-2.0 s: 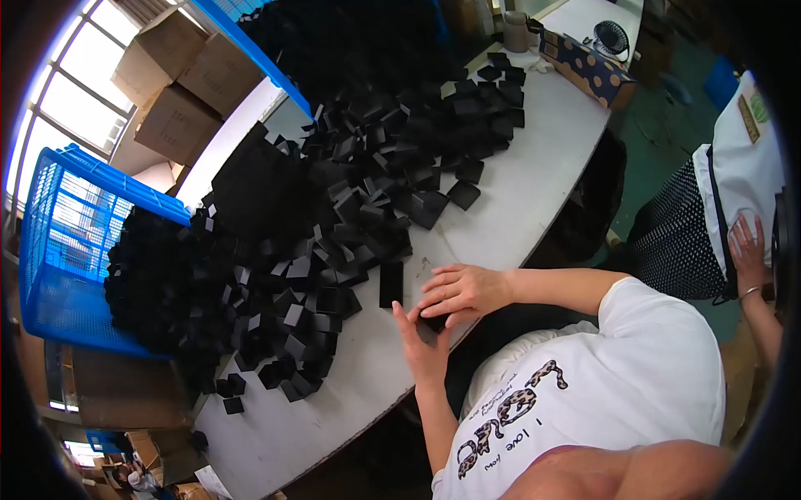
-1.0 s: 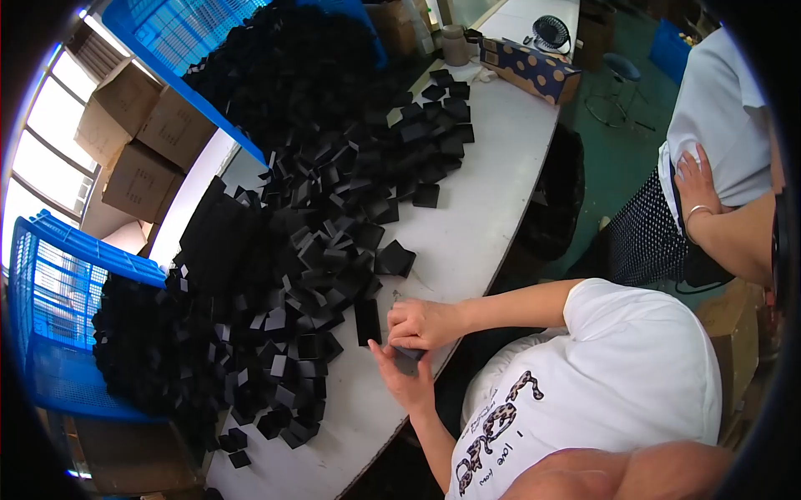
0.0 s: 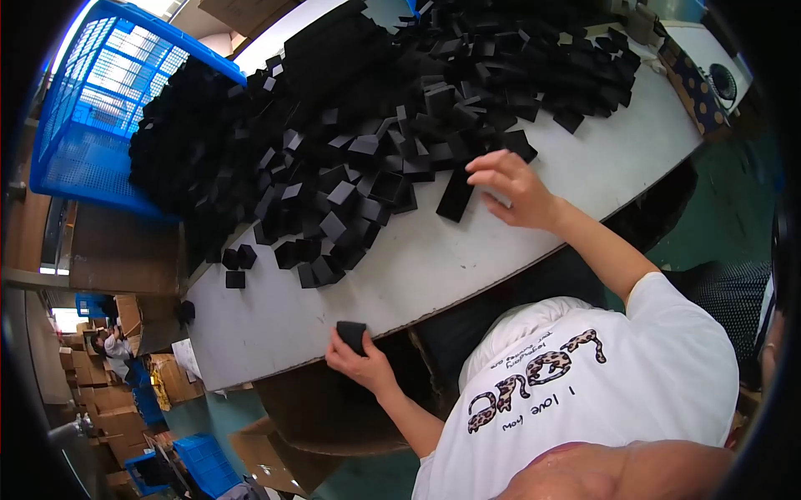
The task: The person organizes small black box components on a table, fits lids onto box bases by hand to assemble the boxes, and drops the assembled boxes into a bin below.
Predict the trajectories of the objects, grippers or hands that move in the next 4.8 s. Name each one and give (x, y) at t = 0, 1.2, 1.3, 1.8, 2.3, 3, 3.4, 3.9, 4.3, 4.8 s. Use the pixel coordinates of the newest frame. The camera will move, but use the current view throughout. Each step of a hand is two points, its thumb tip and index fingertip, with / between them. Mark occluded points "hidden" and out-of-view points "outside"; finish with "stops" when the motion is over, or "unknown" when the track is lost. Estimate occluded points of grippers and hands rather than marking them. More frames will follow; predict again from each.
black rectangular foam insert: (456, 195) (572, 221) (539, 204) (481, 219) hidden hidden hidden hidden hidden hidden
black box base: hidden (290, 157) (350, 188) (474, 230) (515, 228) (510, 234) (433, 234) stops
black box lid: hidden hidden hidden hidden (585, 158) (536, 212) (496, 205) stops
black box base: hidden hidden hidden hidden hidden hidden hidden (501, 212) (485, 202) (480, 210)
left hand: (470, 235)/(453, 196) (474, 222)/(437, 177) (473, 223)/(438, 176) (472, 237)/(461, 196) (475, 184)/(455, 156) (483, 224)/(468, 196) (491, 214)/(476, 204) (485, 219)/(451, 176) (476, 220)/(457, 168) (404, 190)/(387, 191)
right hand: (484, 168)/(479, 135) (492, 219)/(470, 202) (493, 220)/(471, 204) (495, 180)/(489, 163) (504, 143)/(504, 130) (493, 207)/(485, 196) (501, 164)/(495, 159) (471, 178)/(468, 179) (472, 195)/(469, 184) (431, 178)/(442, 148)

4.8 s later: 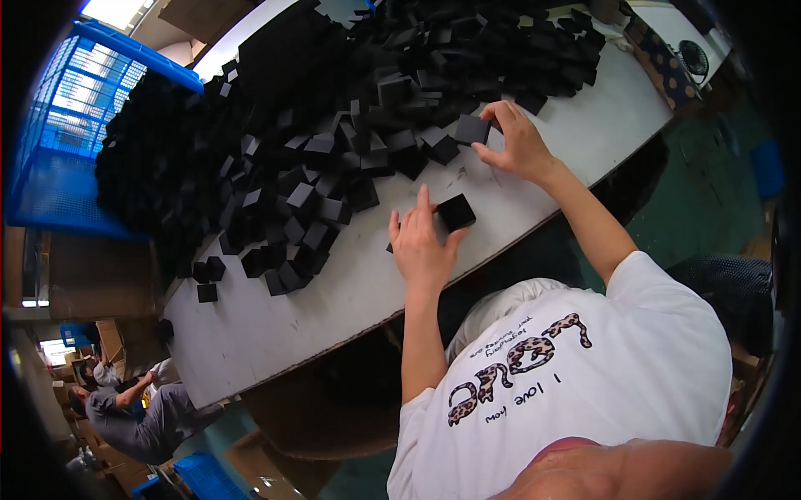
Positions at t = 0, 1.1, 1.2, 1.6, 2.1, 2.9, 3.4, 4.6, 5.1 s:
black box base: (456, 214) (380, 252) stops
black box lid: (472, 130) (380, 249) stops
black box base: hidden hidden hidden (490, 197) (473, 193) (454, 210) (433, 229) hidden hidden
black foam insert: hidden hidden hidden (503, 179) (475, 189) hidden hidden hidden hidden
black box lid: hidden (473, 144) (473, 144) (473, 144) (473, 144) (465, 193) (430, 226) hidden hidden
black foam insert: hidden hidden hidden hidden hidden hidden hidden (483, 140) (458, 176)
left hand: (380, 197)/(365, 199) (485, 202)/(464, 149) (484, 201)/(464, 153) (480, 201)/(469, 170) (473, 197)/(440, 142) (466, 217)/(440, 185) (356, 329)/(324, 329) (414, 201)/(383, 173) (448, 246)/(421, 205)
right hand: (407, 184)/(417, 153) (503, 196)/(496, 188) (502, 197)/(496, 190) (507, 140)/(504, 129) (472, 152)/(469, 155) (493, 162)/(490, 137) (487, 171)/(478, 155) (472, 153)/(465, 131) (476, 218)/(461, 198)

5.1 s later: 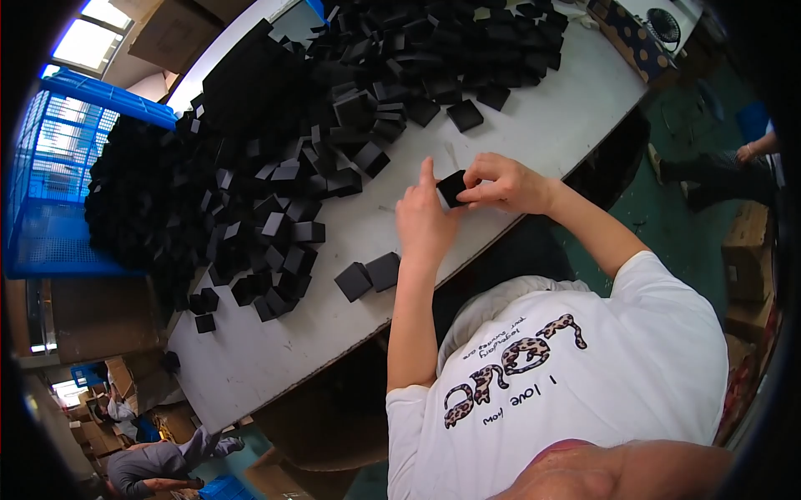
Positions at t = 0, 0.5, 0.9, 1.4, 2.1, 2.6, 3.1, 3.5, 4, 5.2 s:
black box base: (354, 282) (354, 282) (354, 282) (354, 282) (337, 308) hidden hidden hidden hidden hidden
black box lid: (353, 280) (353, 280) (353, 280) (353, 280) (336, 306) hidden hidden hidden hidden hidden
black box base: (453, 190) (459, 185) (447, 177) (443, 180) (383, 260) hidden hidden hidden hidden hidden
black box lid: (466, 116) (466, 113) (450, 159) (436, 164) (374, 249) hidden hidden hidden hidden hidden
black box base: hidden hidden hidden hidden hidden hidden (297, 374) (323, 420) (384, 318) (465, 231)
black foam insert: hidden hidden hidden hidden hidden hidden (372, 311) (370, 346) (422, 269) hidden
left hand: (450, 256)/(422, 217) (465, 230)/(433, 190) (466, 231)/(447, 194) (463, 237)/(421, 192) (466, 235)/(422, 194) (461, 245)/(426, 198) (337, 248)/(311, 265) (351, 270)/(318, 270) (435, 255)/(413, 227) (472, 215)/(433, 176)
right hand: (476, 227)/(460, 208) (471, 220)/(454, 206) (511, 134)/(512, 128) (450, 213)/(438, 204) (449, 184)/(448, 189) (441, 224)/(441, 217) (414, 198)/(420, 186) (419, 202)/(408, 190) (483, 237)/(474, 217) (475, 165)/(466, 164)

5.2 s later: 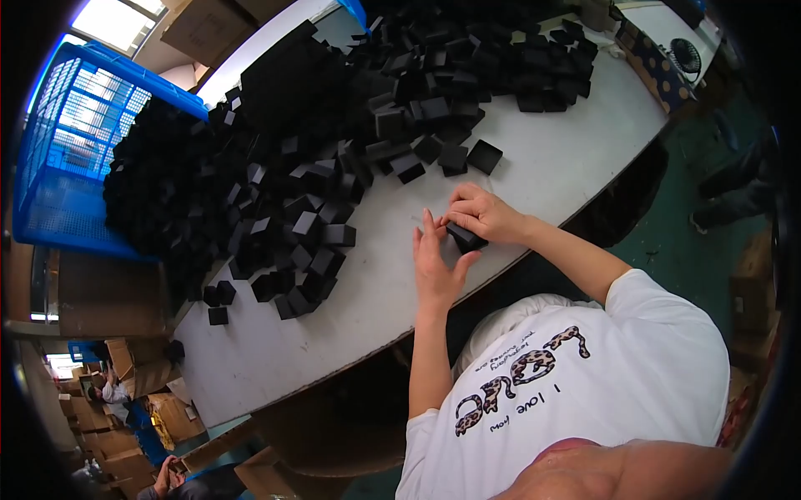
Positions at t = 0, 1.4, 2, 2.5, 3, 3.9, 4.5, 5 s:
black box base: (466, 240) (502, 205) (308, 304) stops
black box lid: (462, 230) (504, 200) (306, 303) stops
black box base: hidden hidden hidden (622, 105) (483, 161) (406, 203) (401, 231) (397, 245)
black foam insert: hidden hidden (643, 63) (651, 127) (550, 138) hidden hidden hidden
black box lid: (484, 156) (484, 156) (484, 156) (484, 156) (484, 156) (423, 171) (402, 226) (398, 237)
black foam insert: (453, 159) (453, 159) (453, 159) (453, 159) (453, 159) (453, 159) (453, 159) (409, 161)
left hand: (468, 210)/(428, 167) (422, 153)/(403, 126) (471, 196)/(448, 145) (474, 193)/(451, 144) (467, 193)/(440, 139) (336, 374)/(303, 369) (305, 247)/(293, 234) (432, 246)/(387, 199)
right hand: (474, 157)/(464, 155) (500, 167)/(496, 143) (476, 185)/(463, 170) (483, 102)/(479, 95) (463, 168)/(457, 156) (439, 142)/(406, 129) (448, 213)/(427, 194) (449, 218)/(433, 198)

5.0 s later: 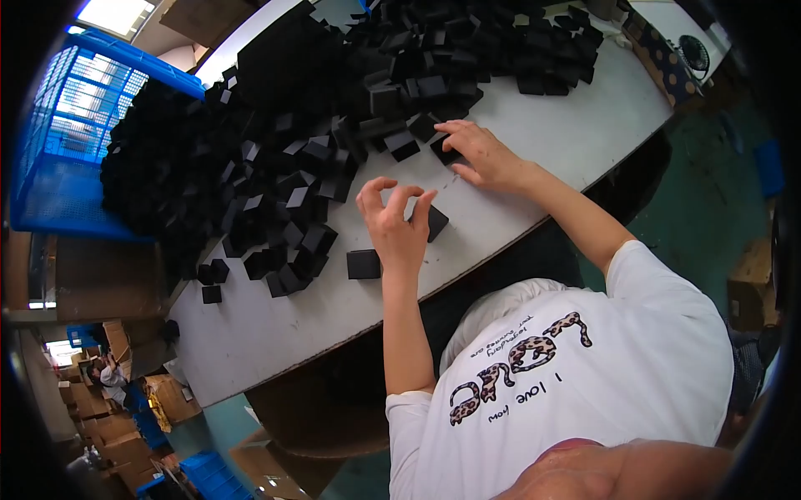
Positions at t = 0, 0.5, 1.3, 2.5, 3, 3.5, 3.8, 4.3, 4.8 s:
black box base: (432, 224) (432, 224) (432, 224) (383, 251) hidden hidden hidden hidden hidden
black box lid: (432, 220) hidden hidden (384, 250) hidden hidden hidden hidden hidden
black box base: (402, 145) (440, 167) (453, 195) (439, 237) hidden hidden hidden hidden hidden
black foam insert: (446, 149) (489, 150) hidden hidden hidden hidden hidden hidden hidden
black box lid: hidden hidden (441, 117) (441, 228) hidden hidden hidden hidden hidden
black box base: hidden hidden hidden hidden (384, 199) (386, 216) (472, 213) (468, 219) (476, 198)
black foam insert: hidden hidden (421, 148) (421, 148) (517, 128) (516, 181) (501, 180) (470, 212) hidden
black box lid: hidden hidden hidden hidden hidden (502, 102) (502, 102) (502, 102) (487, 112)
left hand: (463, 232)/(424, 182) (472, 223)/(425, 182) (463, 222)/(413, 182) (343, 182)/(321, 186) (474, 216)/(461, 196) (472, 216)/(448, 185) (470, 214)/(450, 194) (475, 212)/(451, 193) (468, 215)/(442, 173)
right hand: (480, 205)/(468, 185) (472, 225)/(452, 212) (441, 201)/(432, 195) (490, 163)/(483, 141) (502, 154)/(490, 140) (479, 211)/(467, 205) (481, 201)/(477, 197) (491, 147)/(483, 119) (475, 217)/(459, 198)

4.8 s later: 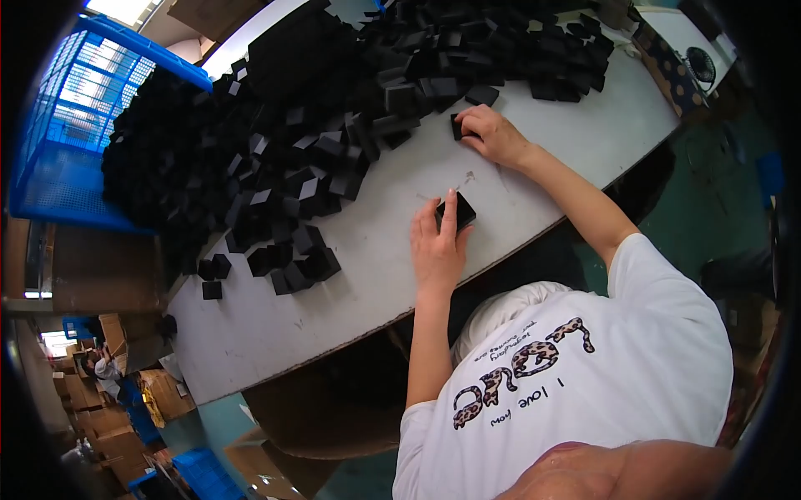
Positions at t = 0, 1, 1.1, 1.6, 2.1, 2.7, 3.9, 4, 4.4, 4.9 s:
black box base: (457, 211) (475, 226) (452, 221) (394, 227) stops
black box lid: (463, 126) (471, 221) (448, 217) (390, 222) stops
black box base: hidden hidden (326, 180) (318, 188) (449, 202) (445, 198) (455, 210) (461, 208) (415, 214) (415, 214)
black foam insert: hidden hidden hidden (478, 145) (482, 149) (449, 191) hidden hidden hidden hidden
black box lid: hidden hidden hidden (487, 84) (487, 84) (487, 84) (460, 201) (465, 202) (415, 210) (415, 210)
black rectangular foam insert: hidden hidden hidden (472, 152) (470, 157) (479, 129) (479, 129) (479, 129) (488, 128) (464, 168)
black box base: hidden hidden hidden hidden hidden hidden hidden hidden (342, 181) (450, 188)
left hand: (452, 223)/(422, 182) (456, 208)/(439, 185) (458, 207)/(437, 181) (453, 205)/(439, 194) (451, 205)/(419, 170) (448, 207)/(415, 157) (349, 168)/(314, 141) (411, 171)/(383, 133) (464, 196)/(437, 152) (466, 200)/(451, 164)
right hand: (459, 226)/(441, 207) (487, 195)/(472, 177) (478, 200)/(460, 186) (443, 112)/(447, 87) (464, 198)/(437, 169) (460, 195)/(439, 167) (503, 135)/(507, 114) (505, 129)/(506, 111) (479, 193)/(463, 179) (475, 122)/(466, 109)

